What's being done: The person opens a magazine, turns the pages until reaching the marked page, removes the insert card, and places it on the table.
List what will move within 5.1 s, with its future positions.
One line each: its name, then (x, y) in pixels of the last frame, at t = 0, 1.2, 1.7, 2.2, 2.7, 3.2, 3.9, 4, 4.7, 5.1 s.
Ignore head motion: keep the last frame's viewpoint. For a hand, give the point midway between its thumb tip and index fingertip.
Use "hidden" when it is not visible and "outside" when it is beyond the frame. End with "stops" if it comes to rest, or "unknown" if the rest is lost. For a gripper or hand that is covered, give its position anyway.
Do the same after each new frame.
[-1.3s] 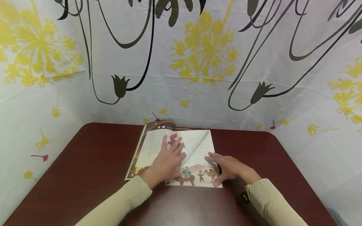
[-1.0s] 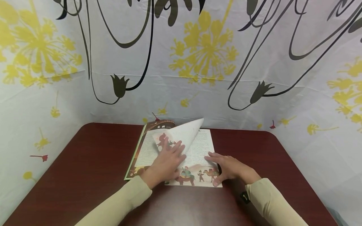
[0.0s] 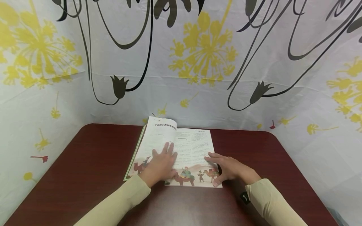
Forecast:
left hand: (179, 161) (180, 157) (195, 165) (195, 169) (194, 167) (193, 158) (189, 162) (188, 163) (186, 162) (181, 164)
right hand: (212, 170) (212, 170) (211, 169) (210, 167) (210, 167) (215, 155) (214, 165) (214, 168) (214, 171) (214, 171)

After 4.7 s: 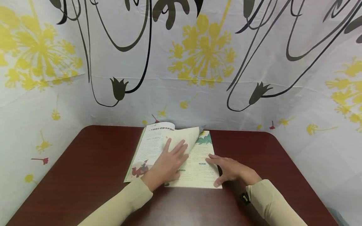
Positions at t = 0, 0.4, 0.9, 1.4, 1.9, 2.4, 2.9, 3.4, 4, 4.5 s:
left hand: (186, 163) (180, 165) (179, 161) (176, 158) (175, 157) (173, 157) (178, 155) (190, 164) (193, 173) (192, 171)

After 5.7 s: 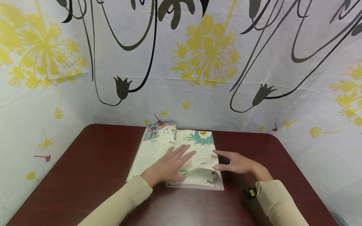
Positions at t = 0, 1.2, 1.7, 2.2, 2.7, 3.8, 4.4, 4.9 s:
left hand: (194, 164) (192, 159) (187, 161) (185, 161) (181, 161) (177, 158) (178, 158) (192, 162)
right hand: (218, 159) (213, 171) stops

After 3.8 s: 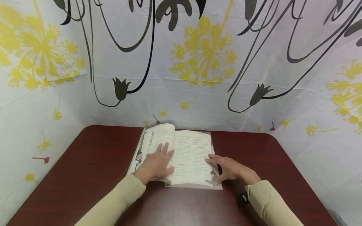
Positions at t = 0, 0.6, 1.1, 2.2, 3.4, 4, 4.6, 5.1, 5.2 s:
left hand: (176, 158) (177, 158) (191, 161) (195, 172) (192, 166) (192, 158) (190, 158) (188, 162) (187, 163)

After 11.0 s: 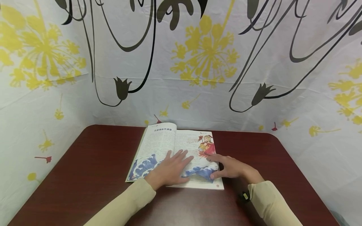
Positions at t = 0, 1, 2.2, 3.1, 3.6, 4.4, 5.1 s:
left hand: (195, 167) (194, 157) (187, 162) (182, 163) (179, 162) (179, 158) (179, 156)
right hand: (213, 167) (221, 153) (214, 174) stops

